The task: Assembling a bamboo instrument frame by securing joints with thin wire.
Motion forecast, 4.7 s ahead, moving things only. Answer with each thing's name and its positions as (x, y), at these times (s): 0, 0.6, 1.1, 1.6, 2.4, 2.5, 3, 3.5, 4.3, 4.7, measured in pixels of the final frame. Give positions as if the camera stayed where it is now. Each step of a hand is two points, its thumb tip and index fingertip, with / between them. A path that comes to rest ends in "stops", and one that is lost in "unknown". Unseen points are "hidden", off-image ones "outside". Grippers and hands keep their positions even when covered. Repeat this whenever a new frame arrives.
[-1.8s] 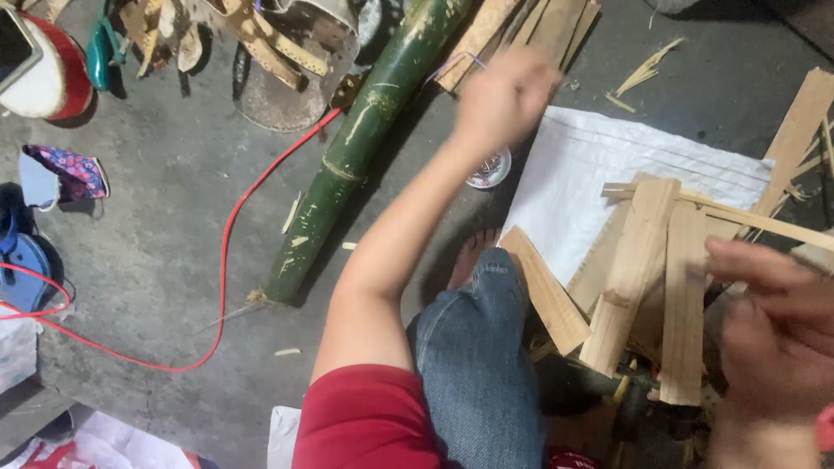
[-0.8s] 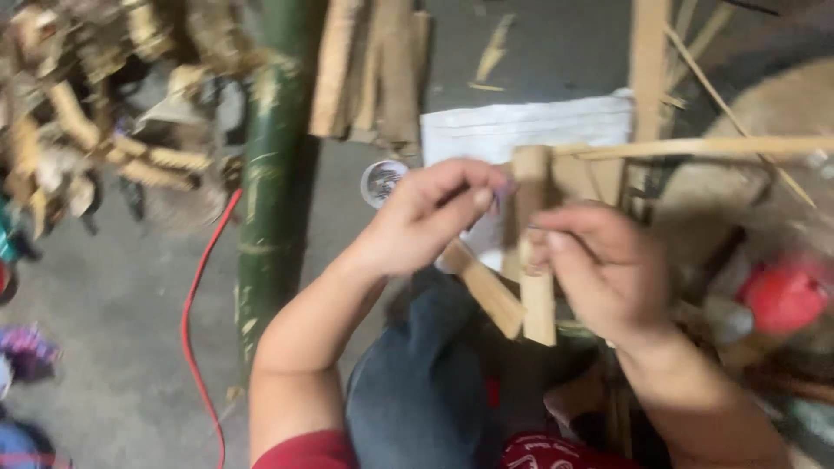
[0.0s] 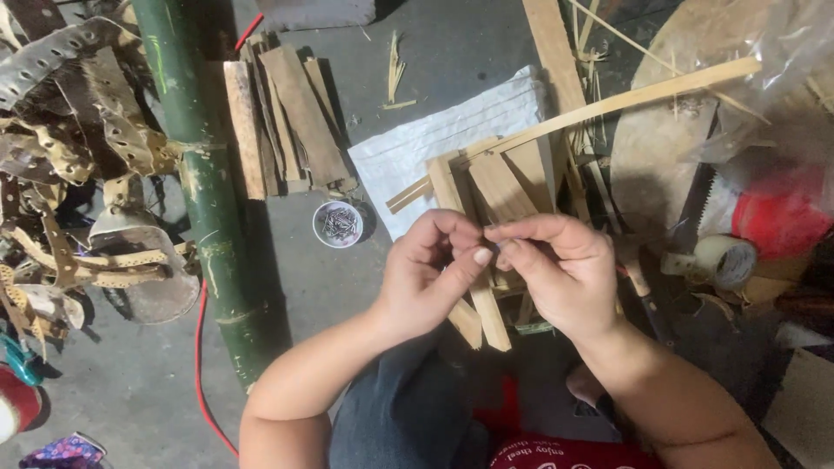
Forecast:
thin purple wire: (487, 240) (528, 248) (521, 240) (519, 252) (513, 247) (505, 252) (519, 248) (502, 261) (507, 242) (502, 259)
left hand: (491, 254)/(487, 235) (524, 254)/(528, 243) (523, 246)/(514, 249) (517, 236)/(509, 238) (494, 215)/(501, 220) (485, 208)/(490, 211) (512, 254)/(513, 239) (498, 238)/(504, 239) (506, 249)/(501, 231) (499, 253)/(490, 222)
right hand: (499, 243)/(500, 225) (540, 244)/(541, 239) (528, 244)/(524, 237) (508, 253)/(517, 253) (553, 254)/(547, 258) (553, 247)/(549, 252) (530, 244)/(534, 236) (512, 257)/(517, 243) (514, 256)/(510, 248) (517, 253)/(504, 255)

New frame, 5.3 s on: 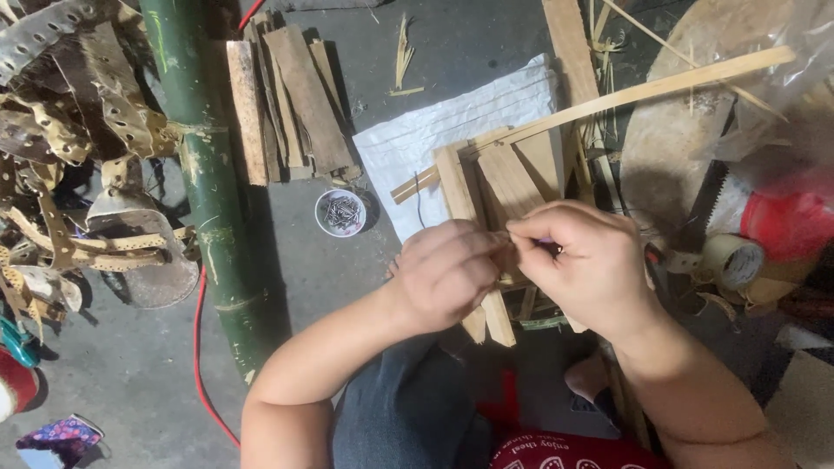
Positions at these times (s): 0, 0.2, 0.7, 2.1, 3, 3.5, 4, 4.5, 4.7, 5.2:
thin purple wire: (524, 240) (513, 241) (497, 247) (447, 269) (488, 324) (588, 213) (661, 133) (657, 129) (635, 98) (471, 154)
long thin bamboo strip: (589, 107) (589, 107) (589, 107) (589, 107) (589, 107) (589, 107) (589, 105) (579, 109) (564, 114) (490, 145)
left hand: (504, 269)/(502, 271) (492, 237)/(487, 229) (491, 232)/(493, 239) (452, 215)/(435, 218) (476, 327)/(453, 318) (319, 209)/(327, 210) (387, 202)/(400, 178) (401, 190)/(420, 174) (415, 187)/(432, 181) (425, 185)/(447, 181)
right hand: (522, 225)/(516, 236) (528, 223)/(520, 234) (512, 233)/(501, 246) (507, 307)/(492, 303) (532, 337)/(517, 284) (689, 173)/(680, 176) (794, 69)/(766, 36) (719, 67)/(712, 63) (645, 108)/(635, 88) (505, 141)/(482, 134)

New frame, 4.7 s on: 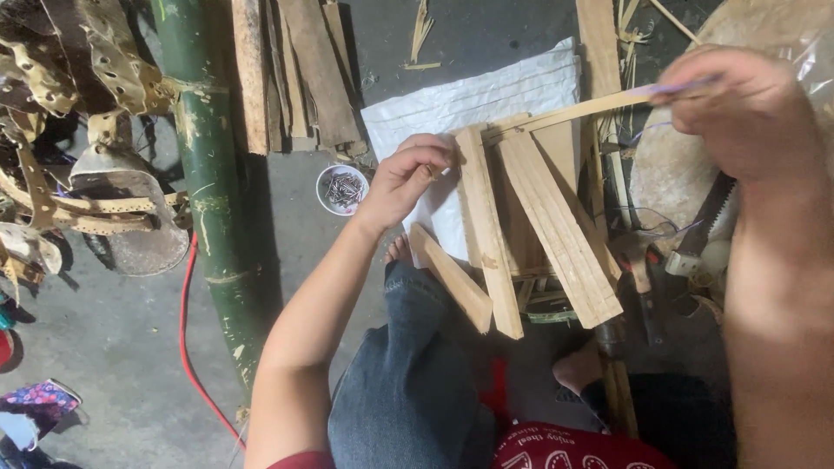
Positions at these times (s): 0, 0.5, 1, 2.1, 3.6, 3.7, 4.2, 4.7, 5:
thin purple wire: (671, 94) (496, 138) (478, 191) (477, 185) (510, 157) (509, 157) (514, 155) (500, 171) (493, 169)
long thin bamboo strip: (599, 104) (520, 131) (486, 132) (473, 171) (500, 141) (498, 140) (494, 160) (500, 169) (486, 171)
left hand: (431, 170)/(449, 165) (443, 168)/(464, 166) (476, 167)/(474, 173) (499, 155)/(488, 167) (472, 144)/(476, 160) (475, 146)/(473, 164) (497, 153)/(479, 162) (502, 153)/(501, 157) (496, 153)/(499, 164)
right hand: (682, 105)/(671, 83) (535, 128)/(509, 118) (490, 165)/(491, 165) (493, 163)/(504, 154) (526, 152)/(526, 142) (525, 151)/(528, 139) (510, 163)/(514, 150) (522, 162)/(519, 153) (509, 168)/(508, 161)

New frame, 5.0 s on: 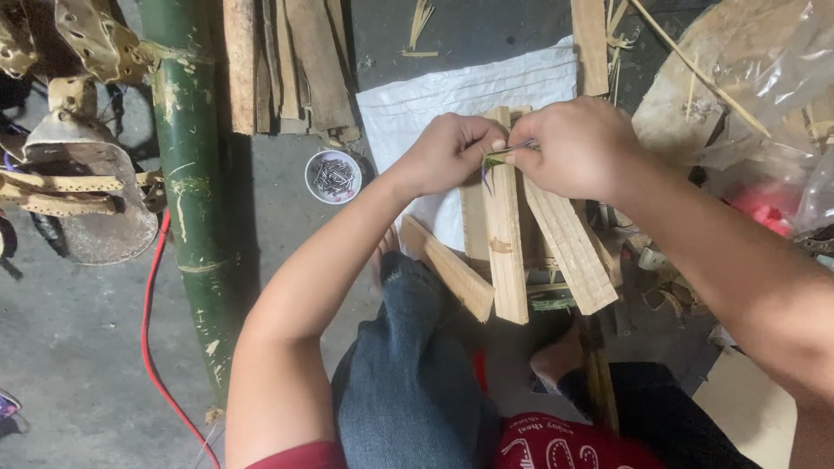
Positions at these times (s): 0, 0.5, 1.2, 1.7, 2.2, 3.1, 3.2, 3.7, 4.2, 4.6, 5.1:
thin purple wire: (502, 156) (518, 145) (518, 140) (510, 137) (509, 134) (504, 149) (499, 142) (514, 145) (508, 152) (511, 142) (591, 169)
long thin bamboo strip: (499, 156) (510, 149) (518, 143) (507, 142) (507, 140) (528, 115) (536, 104) (529, 114) (529, 114) (526, 112) (582, 120)
left hand: (506, 139)/(507, 152) (504, 155)/(511, 154) (502, 143)/(503, 146) (490, 138)/(499, 140) (495, 139)/(504, 144) (495, 151)/(514, 138) (493, 153)/(513, 139) (511, 145)/(515, 144) (496, 159)/(501, 159) (500, 146)/(495, 155) (501, 138)/(490, 152)
right hand: (519, 155)/(515, 150) (521, 149)/(517, 142) (535, 141)/(536, 143) (525, 137)/(534, 155) (513, 135)/(538, 159) (521, 153)/(527, 160) (515, 160)/(528, 169) (526, 146)/(527, 152) (519, 155)/(526, 161) (529, 140)/(529, 135) (615, 161)/(606, 175)

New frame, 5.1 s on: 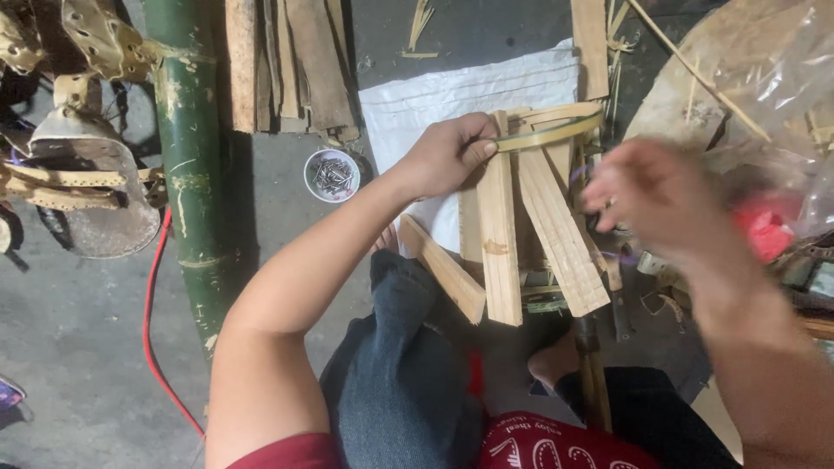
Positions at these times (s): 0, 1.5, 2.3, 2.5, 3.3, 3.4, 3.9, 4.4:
thin purple wire: (581, 172) (499, 149) (508, 119) (530, 132) (553, 99) (549, 101) (501, 120) (495, 133)
long thin bamboo strip: (573, 124) (557, 113) (545, 141) (535, 142) (557, 116) stops
left hand: (493, 141)/(483, 154) (490, 130)/(492, 129) (496, 148)/(493, 152) (495, 145)/(492, 151) (491, 135)/(489, 142) (491, 134)/(488, 141) (491, 133)/(488, 139) (492, 132)/(491, 134)
right hand: (605, 165)/(596, 178) (504, 169)/(501, 164) (502, 102)/(494, 80) (579, 78)/(515, 32) (544, 114)/(587, 64) (544, 111)/(602, 62) (505, 99)/(508, 101) (518, 145)/(532, 158)

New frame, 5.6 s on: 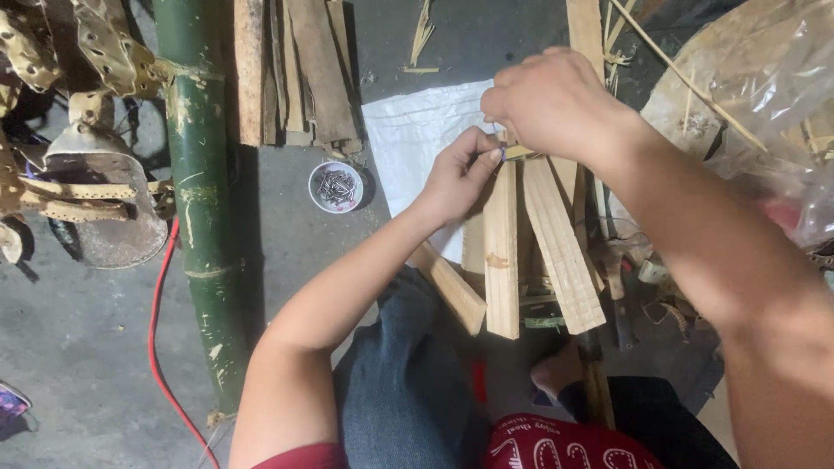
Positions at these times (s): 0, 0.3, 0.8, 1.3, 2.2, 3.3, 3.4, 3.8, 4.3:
thin purple wire: (502, 146) (502, 137) (498, 116) (507, 123) (505, 158) (501, 137) (501, 126) (499, 123) (499, 133)
long thin bamboo strip: (521, 151) (523, 146) (564, 132) (565, 141) (561, 142) (522, 149) (514, 150) (559, 126) (560, 134)
right hand: (524, 113)/(502, 120) (497, 115)/(500, 121) (554, 175)/(563, 206) (508, 131)/(497, 121) (506, 179)/(517, 186) (497, 130)/(490, 100) (510, 139)/(516, 127) (535, 145)/(527, 97) (506, 125)/(483, 118)

